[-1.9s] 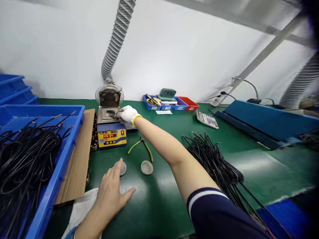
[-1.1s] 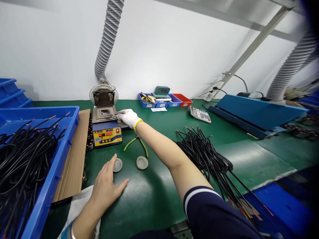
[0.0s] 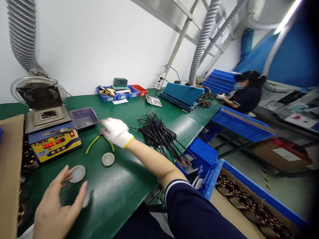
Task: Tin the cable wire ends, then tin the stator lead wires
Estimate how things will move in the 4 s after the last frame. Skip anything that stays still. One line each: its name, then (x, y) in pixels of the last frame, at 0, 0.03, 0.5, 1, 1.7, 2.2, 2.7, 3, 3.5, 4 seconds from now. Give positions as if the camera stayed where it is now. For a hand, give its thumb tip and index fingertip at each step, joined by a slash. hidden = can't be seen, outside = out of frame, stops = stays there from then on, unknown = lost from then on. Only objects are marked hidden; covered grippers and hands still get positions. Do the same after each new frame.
bundled black cable: hidden hidden (149, 149) (105, 179) (100, 192) (100, 185) (102, 187) (101, 186) (117, 158) (107, 156)
left hand: (85, 184)/(68, 165) (86, 185)/(68, 165) (93, 191)/(85, 174) (92, 191)/(90, 186) (90, 190)/(88, 189) (80, 190)/(78, 189) (84, 194)/(85, 197) (53, 192)/(58, 199) (117, 232)/(107, 224) (116, 231)/(110, 219)
right hand: (105, 130)/(103, 122) (113, 128)/(112, 121) (130, 130)/(128, 129) (111, 177)/(109, 179) (103, 196)/(108, 196) (106, 187)/(112, 190) (107, 188)/(108, 187) (106, 187)/(105, 186) (88, 165)/(95, 162) (83, 168)/(90, 162)

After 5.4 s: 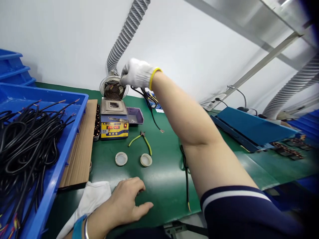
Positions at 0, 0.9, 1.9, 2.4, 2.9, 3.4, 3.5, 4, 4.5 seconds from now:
bundled black cable: (145, 94) (165, 193) (185, 190) (190, 192) (189, 193) (190, 192) (190, 192) (189, 193) (187, 194)
left hand: (149, 206)/(144, 195) (141, 174)/(143, 172) (137, 170)/(132, 191) (146, 186)/(139, 195) (138, 172)/(136, 188) (149, 189)/(146, 194) (149, 191)/(146, 194) (150, 186)/(145, 189) (148, 184)/(142, 177)
right hand: (123, 80)/(125, 80) (202, 174)/(214, 170) (145, 199)/(143, 200) (149, 198)/(144, 196) (151, 194)/(145, 190) (151, 193)/(145, 190) (151, 194)/(146, 191) (150, 191)/(148, 193) (149, 185)/(148, 186)

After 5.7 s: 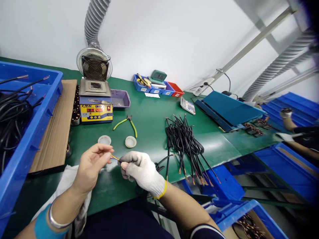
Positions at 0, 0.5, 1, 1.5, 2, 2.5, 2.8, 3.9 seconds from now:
bundled black cable: (158, 167) (144, 187) (134, 178) (134, 177) (138, 153) (138, 152) (138, 151) (117, 103)
left hand: (112, 152)/(112, 150) (123, 169)/(113, 176) (122, 174)/(113, 180) (121, 169)/(113, 176) (129, 194)/(120, 188) (130, 210)/(125, 195) (130, 210)/(125, 195) (120, 166)/(121, 164)
right hand: (121, 163)/(121, 165) (127, 178)/(124, 176) (127, 179)/(123, 178) (128, 171)/(124, 172) (115, 139)/(117, 142) (111, 139)/(114, 140) (111, 139)/(115, 140) (100, 83)/(104, 81)

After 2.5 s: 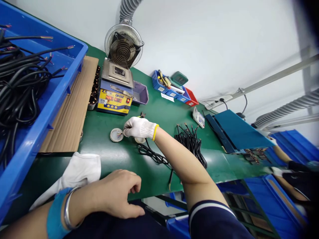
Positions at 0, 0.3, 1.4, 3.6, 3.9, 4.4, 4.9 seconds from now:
bundled black cable: (152, 154) (152, 153) (146, 96) (155, 86) (183, 84) (109, 72) outside
left hand: (142, 215)/(136, 197) (141, 215)/(136, 197) (138, 168)/(138, 165) (134, 154)/(131, 155) (136, 155)/(133, 156) (138, 164)/(134, 161) (138, 165)/(134, 162)
right hand: (126, 134)/(127, 135) (126, 133)/(128, 135) (134, 67)/(138, 66) (152, 54)/(151, 53) (179, 38)/(173, 43) unknown

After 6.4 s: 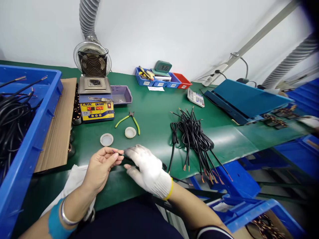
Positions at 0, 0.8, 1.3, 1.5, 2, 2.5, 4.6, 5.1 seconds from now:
bundled black cable: (159, 166) (155, 172) (157, 171) (158, 171) (142, 157) (147, 132) (149, 96) (135, 167)
left hand: (120, 153)/(118, 152) (116, 151)/(112, 153) (117, 155)/(112, 157) (117, 159)/(112, 161) (123, 164)/(117, 165) (133, 191)/(128, 182) (109, 158)/(117, 142) (109, 150)/(113, 146)
right hand: (127, 167)/(125, 153) (118, 166)/(116, 166) (121, 168)/(116, 166) (122, 170)/(119, 169) (129, 150)/(128, 153) (115, 138)/(120, 140) (221, 13)/(175, 18) (184, 148)/(183, 142)

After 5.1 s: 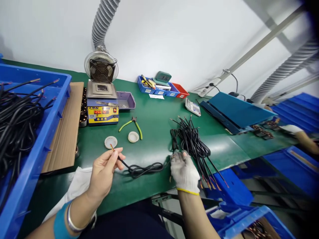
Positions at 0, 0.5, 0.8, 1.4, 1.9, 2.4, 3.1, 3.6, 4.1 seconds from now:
bundled black cable: (145, 169) (161, 175) (164, 175) (170, 173) (172, 172) (178, 171) (172, 172) (165, 174) (166, 174)
left hand: (119, 152)/(122, 149) (122, 153)/(121, 151) (122, 153)/(124, 152) (129, 160)/(127, 156) (127, 161)/(126, 168) (114, 151)/(114, 159) (130, 159)/(129, 159) (130, 158)/(128, 161) (129, 159)/(127, 156)
right hand: (187, 154)/(186, 148) (125, 167)/(121, 163) (129, 169)/(125, 164) (133, 173)/(129, 169) (136, 180)/(132, 176) (147, 178)/(143, 177) (137, 179)/(140, 182) (129, 181)/(134, 184) (130, 180)/(133, 183)

